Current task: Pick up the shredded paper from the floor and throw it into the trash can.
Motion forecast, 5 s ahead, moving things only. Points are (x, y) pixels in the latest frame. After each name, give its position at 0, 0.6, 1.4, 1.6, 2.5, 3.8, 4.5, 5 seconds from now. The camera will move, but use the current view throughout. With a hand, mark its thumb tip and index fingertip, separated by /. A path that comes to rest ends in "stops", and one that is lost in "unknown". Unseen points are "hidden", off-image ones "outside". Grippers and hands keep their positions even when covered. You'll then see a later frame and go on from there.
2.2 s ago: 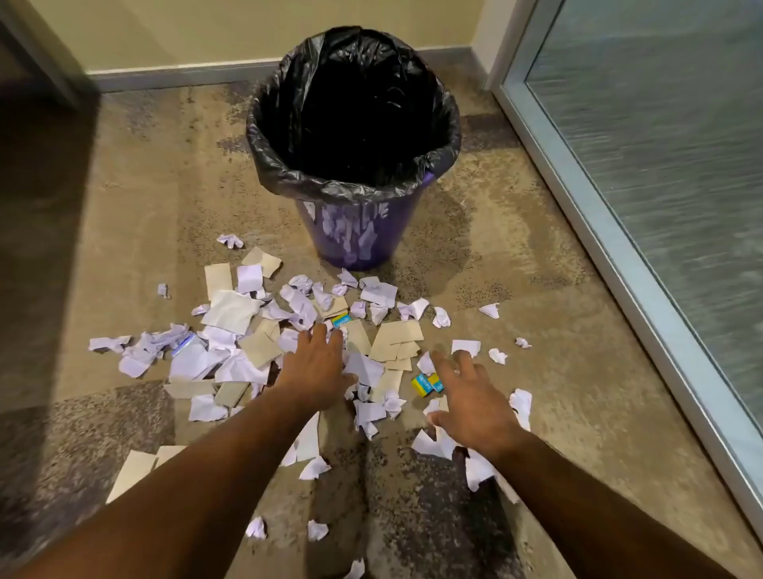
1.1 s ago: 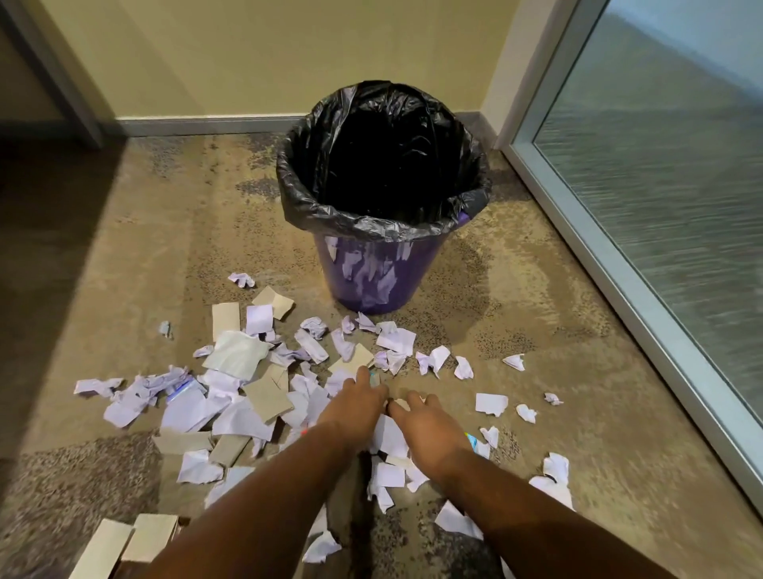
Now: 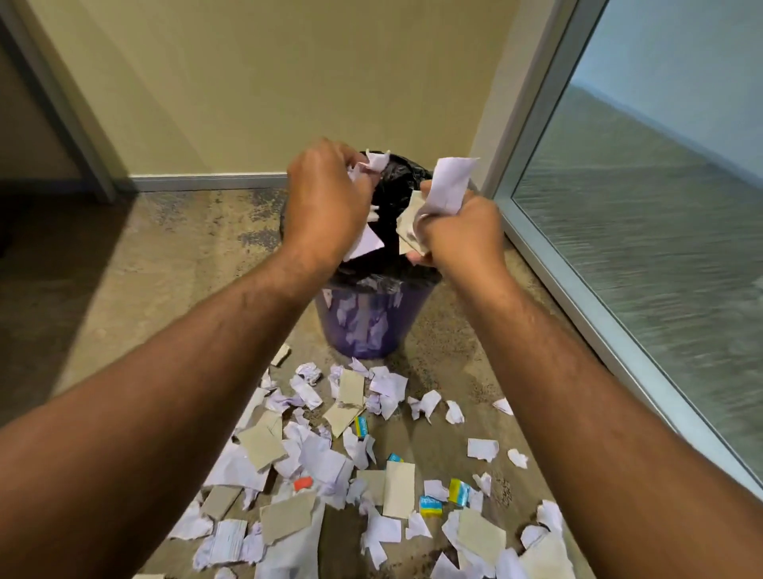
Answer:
handful of cardboard and paper scraps: (393, 489) (393, 489) (403, 493) (404, 491) (376, 481) hidden hidden hidden
small bunch of white paper scraps: (436, 407) (436, 407) (423, 406) (425, 403) (415, 450) hidden hidden hidden
left hand: (370, 163)/(364, 161) (396, 226)/(390, 200) (411, 544)/(418, 451) (398, 576)/(422, 470) (372, 492)/(390, 459) (432, 285)/(447, 261) outside/(454, 472) (448, 538)/(457, 496)
right hand: (422, 229)/(417, 199) (438, 265)/(434, 235) (415, 433)/(425, 382) (406, 434)/(412, 388) (426, 459)/(412, 442) (483, 299)/(478, 277) (487, 574)/(465, 453) (474, 554)/(457, 490)

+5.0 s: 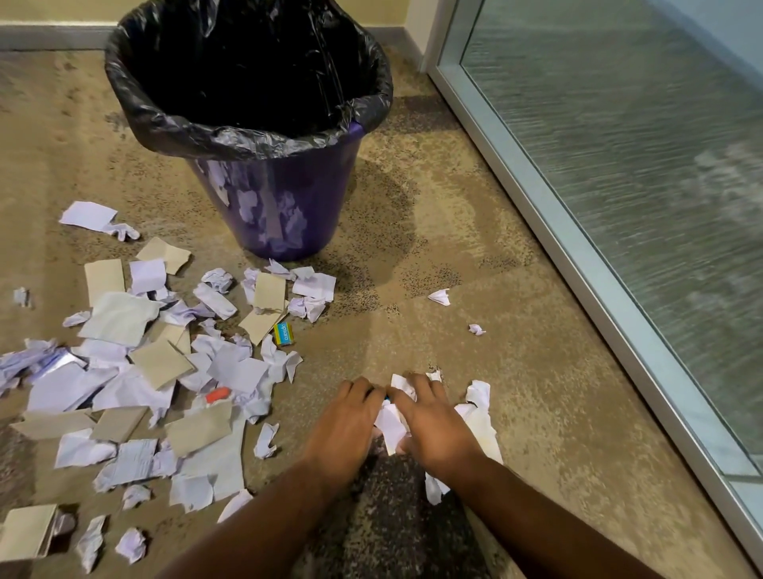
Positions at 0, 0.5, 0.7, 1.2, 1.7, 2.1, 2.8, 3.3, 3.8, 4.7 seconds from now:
bunch of paper scraps and colorful wrappers: (393, 420) (375, 388) (361, 307) outside hidden hidden hidden hidden hidden hidden
stained tissue with paper scraps: (479, 430) (479, 430) (479, 430) (479, 430) (479, 430) (479, 430) (487, 455) (461, 453) (415, 413) (215, 54)
left hand: (378, 427)/(388, 388) (364, 380)/(374, 382) (353, 308)/(369, 293) (239, 37)/outside (331, 104)/(350, 7) (426, 372)/(445, 321) (447, 482)/(462, 420) (425, 458)/(439, 440) (395, 402)/(413, 365) (199, 56)/outside
right hand: (404, 436)/(389, 383) (388, 398)/(375, 382) (379, 322)/(370, 313) (306, 66)/(282, 22) (362, 147)/(361, 91) (436, 390)/(448, 340) (465, 483)/(463, 412) (451, 477)/(437, 448) (418, 408)/(412, 379) (265, 52)/outside

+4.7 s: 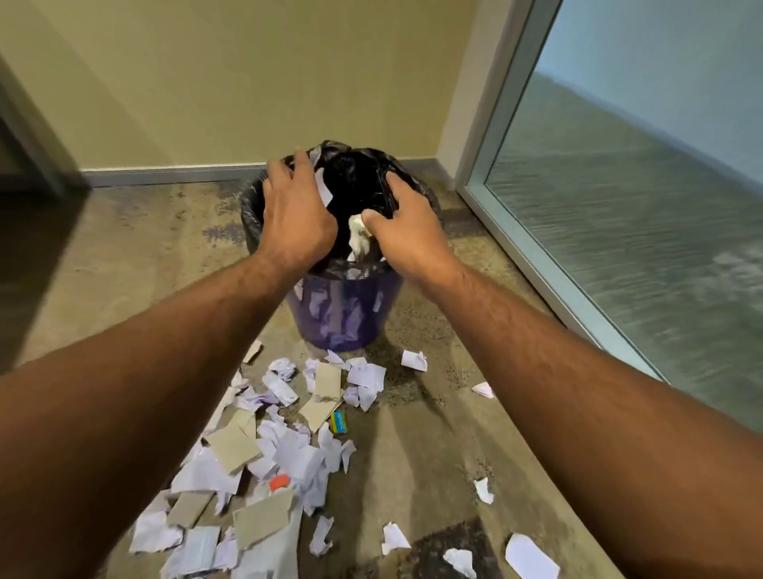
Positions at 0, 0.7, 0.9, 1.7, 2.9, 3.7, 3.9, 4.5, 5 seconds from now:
flat white paper scrap: (531, 558) (531, 558) (531, 558) (528, 568) (366, 222) hidden hidden hidden hidden
small folded white paper scrap: (483, 389) (483, 389) (483, 389) (491, 395) (383, 227) hidden hidden hidden hidden
crumpled white paper scrap: (395, 538) (395, 538) (395, 538) (395, 538) (395, 538) (402, 540) (404, 543) (402, 399) (340, 199)
crumpled white paper scrap: (460, 561) (460, 561) (460, 561) (460, 561) (460, 561) (453, 555) (449, 558) (430, 438) (362, 211)
left hand: (313, 211)/(297, 152) (477, 454)/(488, 429) (502, 536)/(512, 479) (501, 559)/(502, 550) (355, 215)/(342, 186) (414, 550)/(415, 502) (401, 550)/(413, 511) (400, 402)/(401, 393) (349, 226)/(342, 191)
right hand: (362, 210)/(388, 171) (518, 433)/(518, 399) (526, 461)/(525, 418) (493, 419)/(479, 400) (379, 239)/(385, 194) (431, 555)/(434, 496) (437, 571)/(433, 504) (446, 433)/(435, 440) (386, 236)/(380, 202)

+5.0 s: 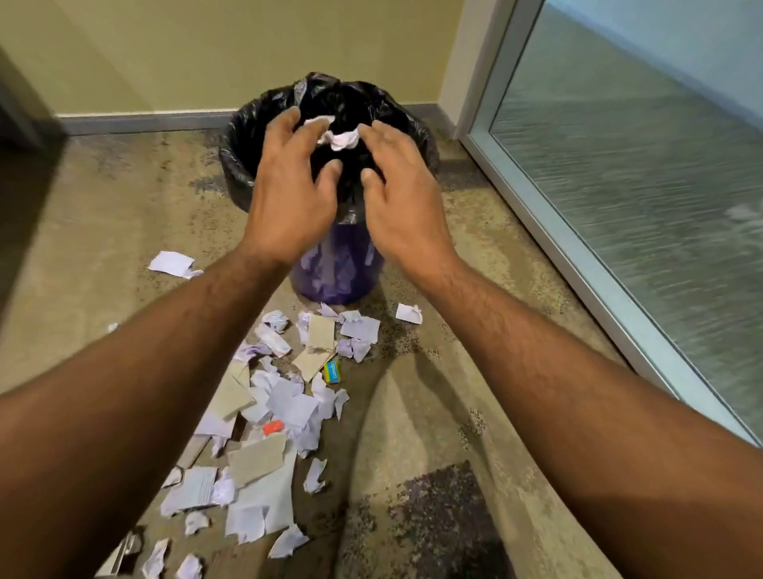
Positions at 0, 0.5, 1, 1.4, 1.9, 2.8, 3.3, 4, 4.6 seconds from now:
handful of paper and cardboard scraps: (343, 332) (351, 331) (359, 330) (352, 332) (363, 348) (342, 135) hidden hidden hidden
small white paper scraps: (409, 313) (409, 313) (409, 313) (404, 312) (401, 340) (387, 125) hidden hidden hidden
large bunch of paper, cardboard and wrappers: (277, 433) (277, 433) (277, 433) (277, 433) (277, 433) (277, 433) (277, 433) (286, 425) (292, 426)
left hand: (332, 159)/(324, 120) (378, 323)/(387, 308) (366, 354)/(368, 307) (365, 368)/(382, 307) (363, 360)/(373, 331) (345, 143)/(337, 96) (265, 230)/(244, 193) (279, 480)/(280, 372) (295, 444)/(302, 424)
right hand: (373, 171)/(367, 132) (509, 367)/(505, 331) (489, 356)/(479, 354) (426, 337)/(402, 291) (413, 347)/(405, 339) (401, 150)/(392, 112) (352, 275)/(346, 250) (370, 434)/(314, 369) (326, 431)/(300, 410)

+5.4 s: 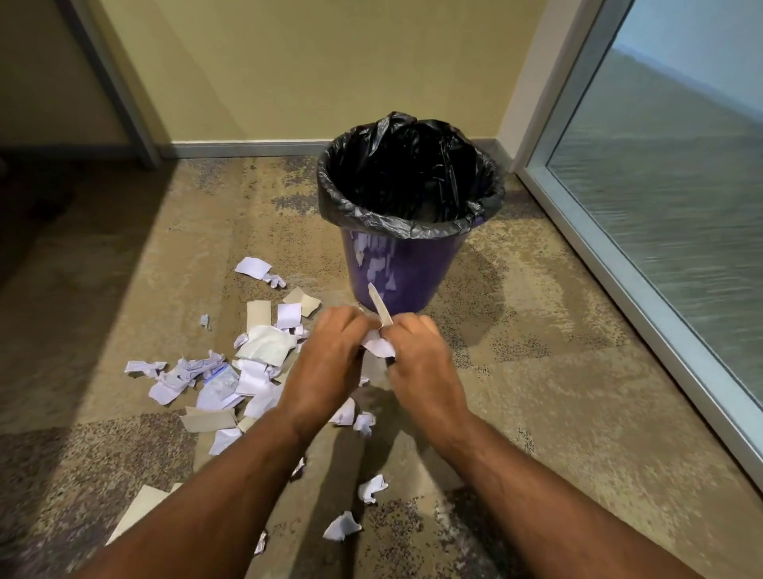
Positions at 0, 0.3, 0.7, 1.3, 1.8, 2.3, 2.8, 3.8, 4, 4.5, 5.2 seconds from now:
large bunch of paper, cardboard and wrappers: (377, 343) (410, 213) (423, 172) hidden hidden hidden hidden hidden hidden hidden hidden
handful of white paper scraps: hidden (342, 523) (342, 523) (342, 523) (342, 523) (345, 528) outside (253, 458) (266, 457) (288, 449) (409, 134)
small bunch of crumpled paper scraps: (372, 487) (372, 487) (372, 487) (372, 487) (372, 487) (367, 482) (362, 449) (343, 550) outside outside (434, 164)
left hand: (358, 343)/(378, 323) (380, 214)/(404, 190) (400, 173)/(422, 142) (399, 170)/(401, 132) (330, 343)/(328, 335) (360, 571)/(366, 510) outside/(370, 573) (240, 465)/(260, 438) (267, 452)/(262, 444) (290, 460)/(297, 436) (410, 152)/(397, 103)
right hand: (393, 347)/(380, 336) (432, 221)/(422, 196) (443, 183)/(428, 184) (438, 208)/(417, 185) (355, 380)/(354, 366) (363, 499)/(348, 444) (389, 480)/(374, 472) (340, 551)/(341, 559) outside outside (423, 166)/(432, 143)

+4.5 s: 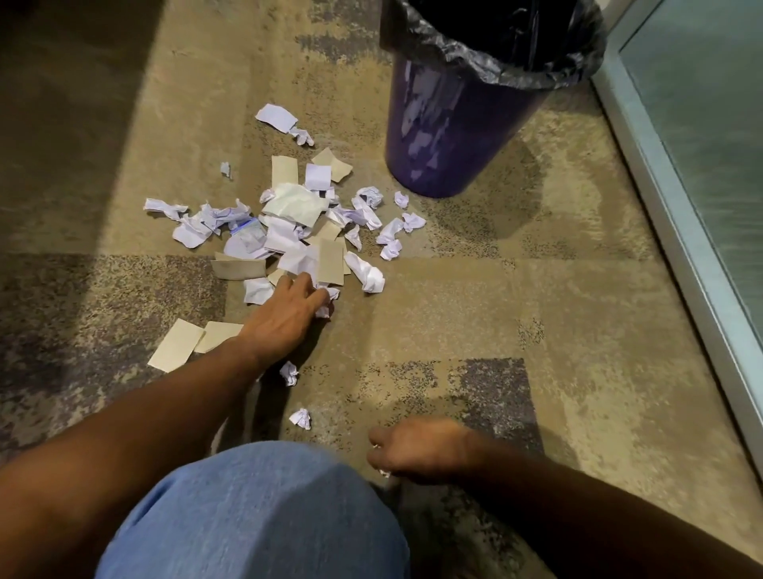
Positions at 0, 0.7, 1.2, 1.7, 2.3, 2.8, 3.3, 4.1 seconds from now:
handful of white paper scraps: (317, 307) outside hidden hidden hidden hidden hidden hidden
small bunch of crumpled paper scraps: (381, 460) outside hidden hidden hidden hidden hidden hidden
beige cardboard pieces: (195, 343) (195, 343) (195, 343) (210, 339) (212, 350) (286, 268) hidden hidden
handful of crumpled white paper: hidden (283, 340) (283, 340) (267, 353) (263, 355) (307, 252) outside hidden
bunch of white paper and cardboard pieces: (292, 255) (292, 255) (292, 255) (292, 255) (292, 255) (292, 255) (292, 255) (277, 240)
left hand: (321, 316)/(328, 296) outside (283, 159)/(258, 109) (256, 332)/(214, 298) (245, 363)/(249, 341) (294, 252)/(304, 229) outside (271, 260)/(254, 212)
right hand: (401, 464)/(385, 455) outside (322, 261)/(319, 195) (297, 424)/(254, 335) (280, 373)/(267, 356) (324, 251)/(317, 242) outside (320, 260)/(313, 213)

